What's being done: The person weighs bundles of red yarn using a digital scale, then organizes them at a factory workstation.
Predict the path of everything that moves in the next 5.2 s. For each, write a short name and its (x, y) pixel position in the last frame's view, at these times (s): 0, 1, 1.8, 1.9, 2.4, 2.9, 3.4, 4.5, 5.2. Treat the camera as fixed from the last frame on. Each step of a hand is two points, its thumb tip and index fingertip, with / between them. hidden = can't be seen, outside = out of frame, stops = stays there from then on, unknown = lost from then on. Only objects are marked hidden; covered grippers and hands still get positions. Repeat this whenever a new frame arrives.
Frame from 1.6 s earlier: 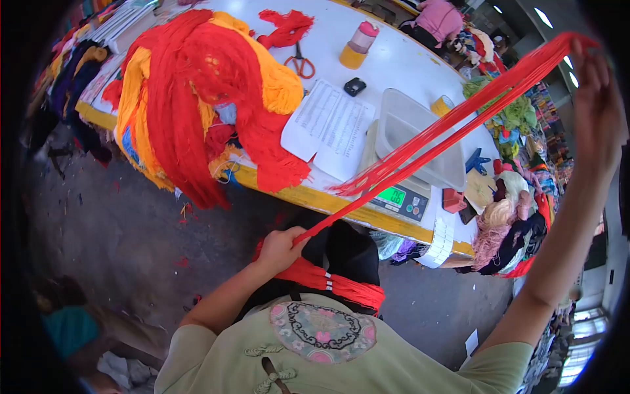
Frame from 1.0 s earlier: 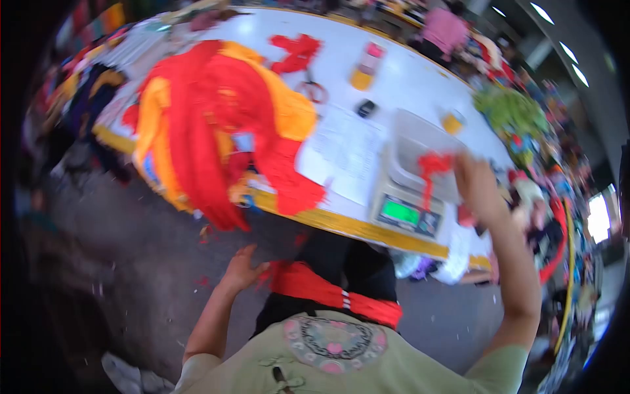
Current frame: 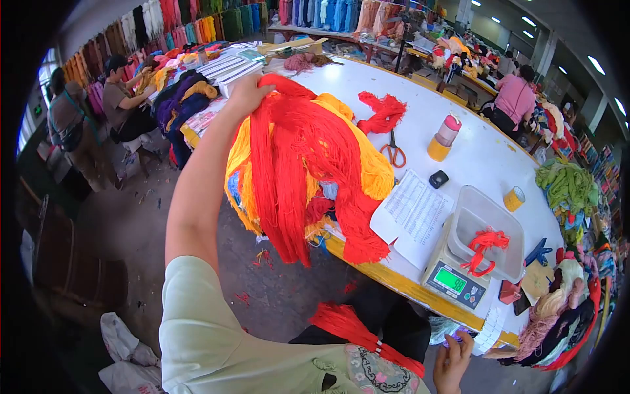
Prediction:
thick red yarn skein: (274, 85) (200, 323) (179, 327) (168, 317) (134, 285) (246, 306) (368, 300) (395, 297) (268, 257)
left hand: (273, 88)/(269, 88) (197, 375)/(255, 322) (58, 263)/(152, 207) (39, 242)/(122, 175) unknown
right hand: (444, 349)/(448, 337) (231, 356)/(213, 345) (336, 334)/(339, 329) (335, 324)/(337, 318) (322, 351)/(321, 346) (346, 310)/(351, 298) (409, 317)/(410, 315) (428, 311)/(429, 311) (498, 367)/(494, 373)

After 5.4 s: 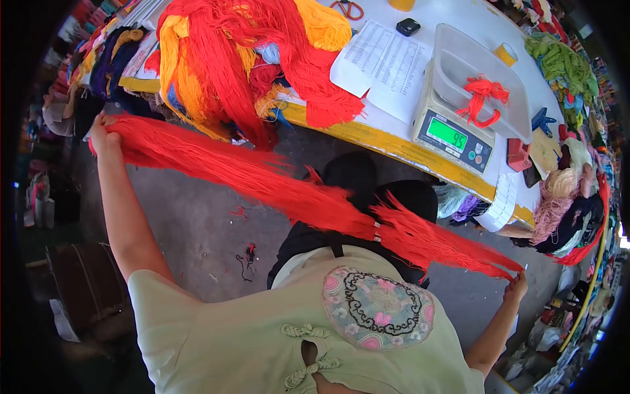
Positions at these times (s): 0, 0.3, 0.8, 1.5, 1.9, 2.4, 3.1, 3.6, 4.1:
thick red yarn skein: (182, 153) (156, 140) (291, 106) (276, 114) (223, 170) (251, 185) (414, 230) (415, 222) (402, 213)
small red yarn bundle: (453, 248) (513, 249) (571, 45) (488, 84) (488, 84) (553, 131) (469, 263) (463, 265) (452, 258)
left hand: (102, 112)/(106, 109) (173, 95)/(182, 94) (319, 89)/(306, 86) (310, 92)/(312, 96) (213, 165)/(232, 127) (234, 185)/(290, 119) (440, 268)/(458, 245) (441, 248)/(446, 236) (433, 235)/(440, 213)
right hand: (522, 265)/(517, 271) (571, 262)/(563, 256) unknown

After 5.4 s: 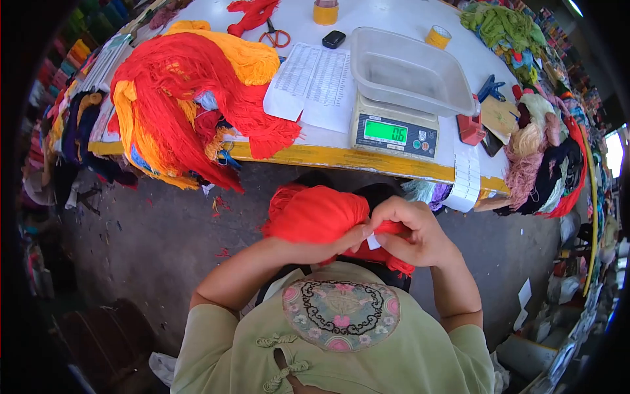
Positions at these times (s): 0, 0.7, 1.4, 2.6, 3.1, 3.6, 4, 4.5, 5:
thick red yarn skein: (315, 214) (313, 211) (170, 193) (257, 172) (203, 196) (153, 203) (162, 169) (237, 141) (233, 145)
small red yarn bundle: (387, 231) (381, 227) (318, 226) hidden hidden hidden hidden hidden hidden
small red yarn bundle: hidden hidden hidden hidden (392, 212) (425, 226) (483, 159) outside (401, 74)
small white label sticker: (373, 241) (370, 222) (344, 229) hidden hidden hidden hidden hidden hidden
left hand: (371, 231)/(356, 237) (365, 218)/(364, 221) (171, 201)/(183, 156) (306, 186)/(314, 155) (101, 155)/(106, 155) (79, 175)/(83, 174) (208, 117)/(222, 124) (259, 115)/(264, 123) (257, 118)/(266, 121)
right hand: (376, 233)/(374, 219) (372, 235)/(374, 196) (419, 249)/(422, 239) (330, 163)/(325, 152) (444, 206)/(444, 217) (489, 229)/(488, 236) (617, 133)/(607, 110) unknown

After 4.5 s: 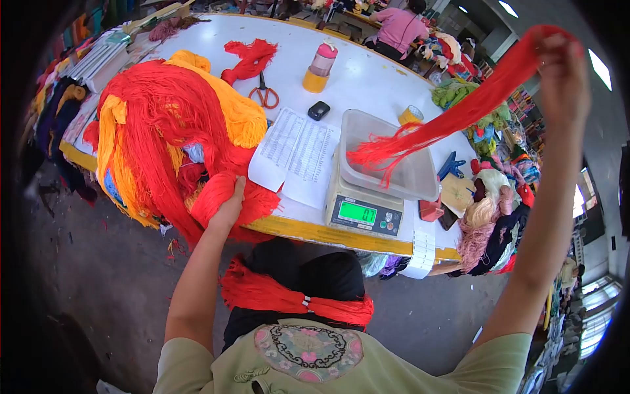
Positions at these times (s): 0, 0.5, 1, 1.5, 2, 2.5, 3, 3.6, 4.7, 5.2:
thick red yarn skein: (217, 199) (212, 202) (198, 259) (284, 269) (290, 264) (225, 283) (303, 291) (301, 297) (291, 308) (299, 331)
small red yarn bundle: (472, 108) (382, 164) (382, 164) (387, 188) (381, 196) (365, 301) (366, 303) (371, 310) (359, 308) (373, 333)
small white label sticker: hidden hidden hidden hidden hidden hidden hidden hidden (347, 301) (357, 332)
left hand: (243, 178)/(245, 186) (241, 181)/(246, 184) (219, 248)/(228, 255) (318, 265)/(336, 233) (331, 253)/(344, 247) (237, 280)/(268, 233) (336, 302)/(345, 282) (333, 303)/(338, 289) (336, 303)/(342, 294) (357, 336)/(350, 343)
right hand: (566, 52)/(555, 44) (406, 229)/(414, 206) (407, 234)/(415, 212) (347, 257)/(345, 247) (348, 266)/(345, 263) (373, 332)/(374, 326) (388, 289)/(391, 285) (420, 266)/(426, 258) (355, 302)/(358, 283) (358, 331)/(366, 323)

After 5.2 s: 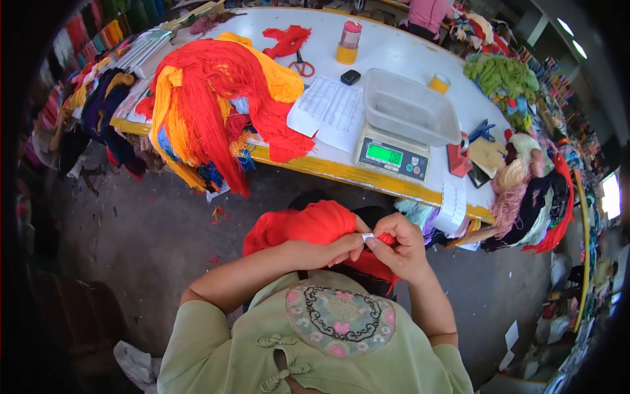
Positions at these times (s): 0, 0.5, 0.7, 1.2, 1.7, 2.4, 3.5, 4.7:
thick red yarn skein: (310, 225) (252, 218) (203, 202) (223, 172) (268, 151) (314, 147) (322, 152) (212, 139)
small red yarn bundle: (384, 239) (349, 242) (331, 244) (324, 238) hidden hidden hidden hidden
small white label sticker: (368, 237) (300, 228) (323, 241) hidden hidden hidden hidden hidden
left hand: (366, 237)/(360, 249) (297, 226)/(299, 229) (215, 210)/(232, 215) (233, 178)/(264, 134) (286, 167)/(312, 134) (331, 161)/(339, 149) (332, 160)/(340, 158) (180, 104)/(190, 102)
right hand: (371, 241)/(378, 230) (404, 267)/(404, 263) (441, 260)/(441, 264) (377, 237)/(377, 217) (321, 163)/(321, 161) (358, 154)/(356, 154) (357, 164)/(352, 164) (486, 222)/(477, 229)

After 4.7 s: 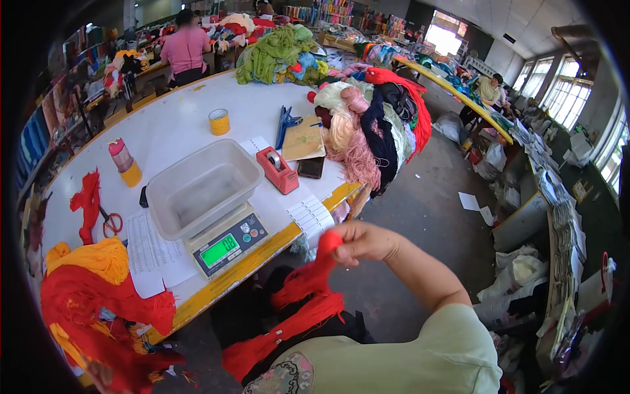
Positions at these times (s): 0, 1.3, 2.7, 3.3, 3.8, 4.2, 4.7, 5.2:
thick red yarn skein: (123, 369) (151, 331) (222, 329) (221, 327) (205, 340) (214, 349) (195, 342) (203, 333)
small red yarn bundle: (313, 274) (184, 207) (209, 229) (213, 231) (208, 229) (205, 239) stops
left hand: (87, 368)/(87, 358) (147, 299)/(155, 304) (251, 313)/(251, 301) (251, 312)/(247, 296) (236, 324)/(208, 291) (235, 322)/(232, 318) (221, 320)/(230, 330) (221, 311)/(221, 310)
right hand: (339, 249)/(338, 255) (251, 254)/(230, 235) (326, 232)/(322, 221) (320, 231)/(320, 224) (227, 318)/(225, 308) (234, 322)/(220, 303) (229, 319)/(221, 309) (247, 307)/(232, 296)

